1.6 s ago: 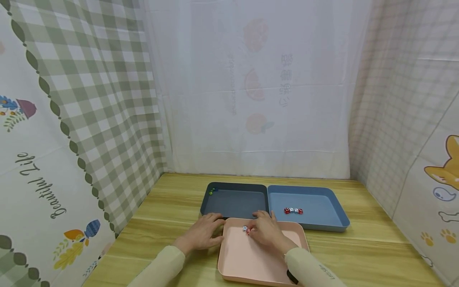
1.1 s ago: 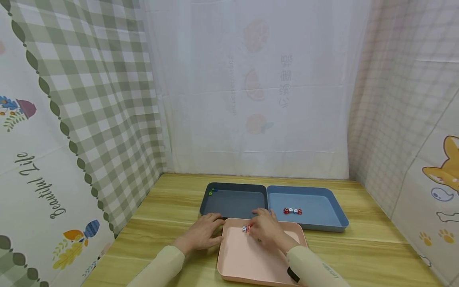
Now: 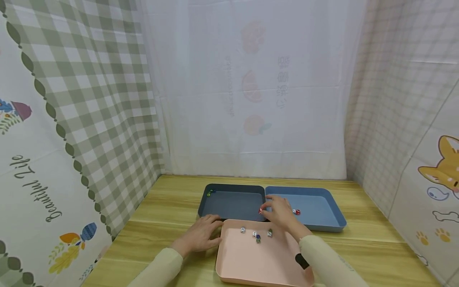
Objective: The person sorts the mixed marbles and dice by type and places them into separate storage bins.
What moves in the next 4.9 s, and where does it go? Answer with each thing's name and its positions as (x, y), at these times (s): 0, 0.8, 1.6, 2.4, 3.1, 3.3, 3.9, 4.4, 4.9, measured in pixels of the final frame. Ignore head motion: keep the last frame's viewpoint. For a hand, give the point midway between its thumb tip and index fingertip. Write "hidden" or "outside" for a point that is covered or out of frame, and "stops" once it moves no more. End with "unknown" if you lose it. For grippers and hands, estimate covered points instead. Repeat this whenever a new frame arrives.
small red die: (260, 210) (281, 202) (296, 201) (307, 207) (304, 213) stops
right hand: (266, 215) (286, 205) (302, 205) (314, 211) (311, 210) (311, 210) (305, 211) (300, 215) (301, 225)

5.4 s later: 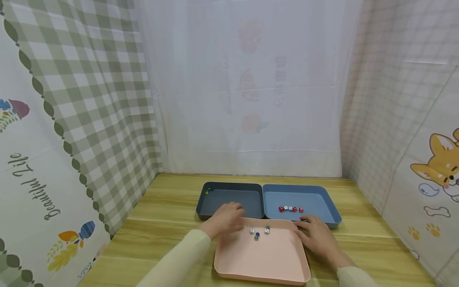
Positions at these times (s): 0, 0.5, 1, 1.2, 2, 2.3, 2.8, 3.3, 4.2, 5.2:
left hand: (250, 223) (259, 231) (261, 236) (263, 238) (261, 242) (261, 242) (263, 239) (248, 211) (230, 191) (228, 190)

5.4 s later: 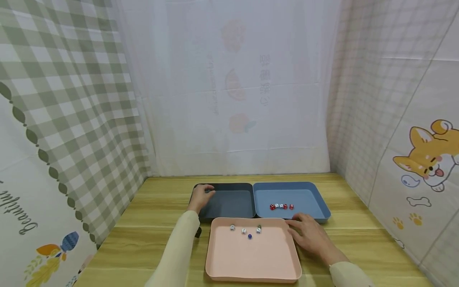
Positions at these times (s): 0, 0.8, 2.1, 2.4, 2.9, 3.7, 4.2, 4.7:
left hand: (219, 191) (227, 192) (253, 219) (255, 226) (256, 237) (256, 242) (254, 235) (247, 221)

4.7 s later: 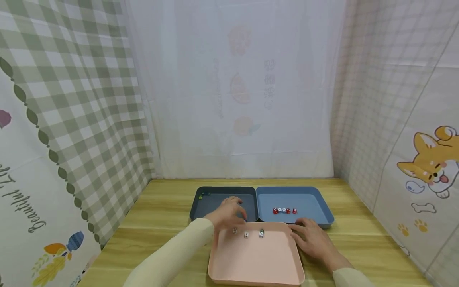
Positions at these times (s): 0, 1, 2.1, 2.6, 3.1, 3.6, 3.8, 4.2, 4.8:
left hand: (250, 225) (233, 205) (225, 198) (225, 200) (224, 197) (226, 192) (230, 189) (247, 194) (268, 220)

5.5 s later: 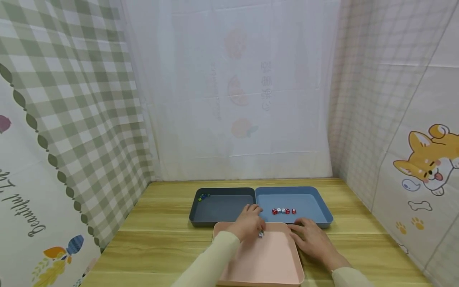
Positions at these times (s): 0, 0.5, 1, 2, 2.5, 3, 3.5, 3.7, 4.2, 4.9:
left hand: (267, 230) (265, 235) (266, 232) (255, 210) (240, 198) (225, 195) (221, 200) (221, 202) (220, 198) (215, 191)

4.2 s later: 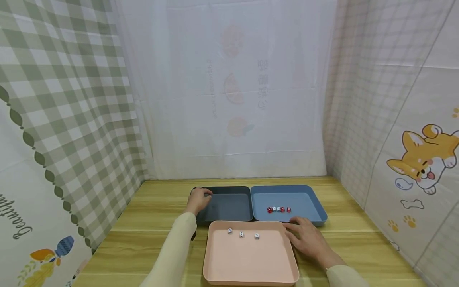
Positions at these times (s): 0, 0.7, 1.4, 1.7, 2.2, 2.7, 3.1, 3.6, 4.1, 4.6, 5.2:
left hand: (216, 197) (210, 190) (214, 205) (215, 216) (216, 233) (215, 237) stops
right hand: (289, 230) (289, 230) (289, 231) (289, 230) (290, 230) (290, 231) (289, 230) (290, 229) (278, 218) (263, 226) (262, 235)

